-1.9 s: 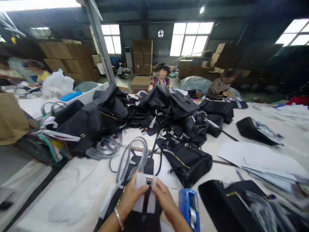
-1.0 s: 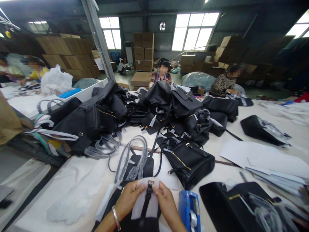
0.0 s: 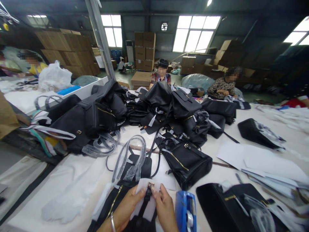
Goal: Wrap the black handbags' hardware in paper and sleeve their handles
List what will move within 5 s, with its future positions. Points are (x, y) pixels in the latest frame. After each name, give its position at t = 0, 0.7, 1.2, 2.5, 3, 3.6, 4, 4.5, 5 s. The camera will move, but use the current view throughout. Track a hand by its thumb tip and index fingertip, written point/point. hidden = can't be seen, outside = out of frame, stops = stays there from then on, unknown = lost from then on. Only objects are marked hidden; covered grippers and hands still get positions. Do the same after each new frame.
black handbag with sleeved handles: (125, 211) (123, 210) (124, 210) (115, 211) (115, 212) (118, 209) (120, 207) (126, 208) (131, 214)
white wrapping paper: (147, 197) (148, 196) (149, 197) (143, 196) (143, 197) (145, 196) (152, 191) (149, 202) (146, 207)
left hand: (147, 188)/(153, 182) (150, 193)/(153, 184) (149, 194)/(152, 186) (146, 194)/(151, 201) (144, 193)/(152, 191) (146, 194)/(150, 188) (149, 197)/(154, 189) (152, 195)/(153, 189) (153, 196)/(152, 198)
right hand: (154, 189)/(152, 188) (154, 191)/(151, 189) (154, 192)/(151, 191) (149, 190)/(149, 190) (148, 187)/(151, 194) (151, 186)/(154, 193) (155, 185)/(155, 194) (155, 189)/(156, 196) outside

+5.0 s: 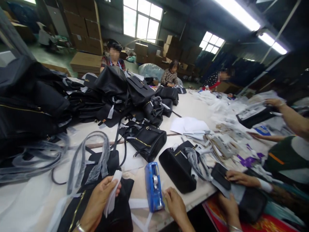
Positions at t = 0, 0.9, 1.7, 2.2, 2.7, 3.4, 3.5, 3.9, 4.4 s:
black handbag with sleeved handles: (97, 206) (94, 219) (85, 218) (79, 217) (81, 207) (84, 213) (82, 215) (79, 221) (80, 223)
white wrapping paper: (113, 191) (114, 196) (111, 194) (111, 193) (110, 189) (115, 185) (113, 188) (108, 189) (108, 187)
piece of clear tape: hidden (159, 214) (134, 195) (115, 181) (118, 171) hidden hidden hidden hidden
left hand: (118, 178)/(119, 181) (120, 185)/(121, 183) (116, 181)/(117, 183) (116, 181)/(119, 182) (113, 174)/(119, 175) (114, 181)/(121, 177) (111, 184)/(119, 183) (105, 188)/(114, 184) (108, 190)/(115, 185)
right hand: (165, 190)/(167, 197) (163, 211)/(165, 218) unknown

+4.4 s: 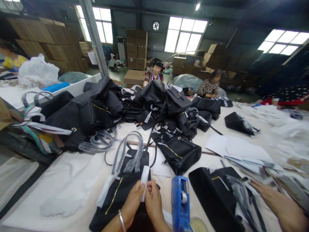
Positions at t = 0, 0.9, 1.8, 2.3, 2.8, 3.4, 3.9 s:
black handbag with sleeved handles: (124, 200) (133, 189) (131, 199) (131, 201) (128, 202) (126, 197) (128, 190)
white wrapping paper: (144, 182) (145, 180) (148, 183) (148, 184) (149, 184) (150, 187) (151, 182)
piece of clear tape: hidden hidden (189, 230) outside (170, 214) (150, 185) hidden
left hand: (146, 183)/(150, 182) (150, 180)/(150, 185) (152, 185)/(151, 186) (153, 186)/(153, 187) (152, 185)/(152, 189) (154, 188)/(154, 186) (151, 177)/(153, 183)
right hand: (145, 187)/(145, 188) (169, 174)/(167, 174) outside outside unknown

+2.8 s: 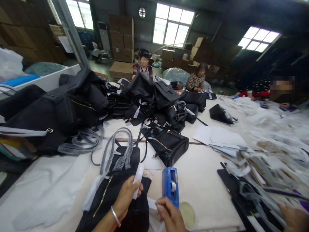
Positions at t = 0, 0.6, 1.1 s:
black handbag with sleeved handles: (116, 201) (114, 196) (117, 188)
piece of clear tape: (161, 204) (139, 180) hidden
left hand: (141, 180)/(142, 184) (143, 183)/(144, 180) (141, 172)/(143, 177)

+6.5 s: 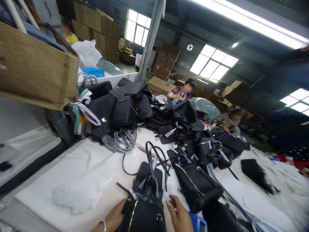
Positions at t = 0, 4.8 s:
left hand: (132, 211)/(136, 204) outside/(112, 218)
right hand: (168, 204)/(168, 199) outside

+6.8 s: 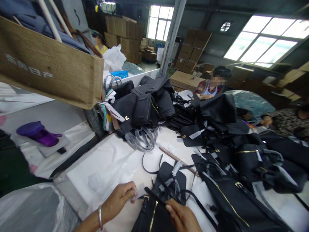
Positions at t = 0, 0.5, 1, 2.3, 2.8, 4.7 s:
black handbag with gold zipper: (160, 208) (159, 212) (158, 217) (165, 212) (159, 213) (160, 205)
clear plastic handle sleeve: (137, 193) (137, 200) (139, 211) (159, 218) (165, 200) (153, 189)
left hand: (137, 190)/(136, 199) (137, 199)/(135, 206) (142, 208)/(139, 208) (160, 207)/(159, 212) (163, 204)/(167, 190) (99, 173)/(97, 180)
right hand: (168, 209)/(167, 216) (165, 214)/(163, 221) (166, 222)/(162, 223) (155, 225)/(159, 202) (167, 212)/(167, 220) (149, 201)/(152, 209)

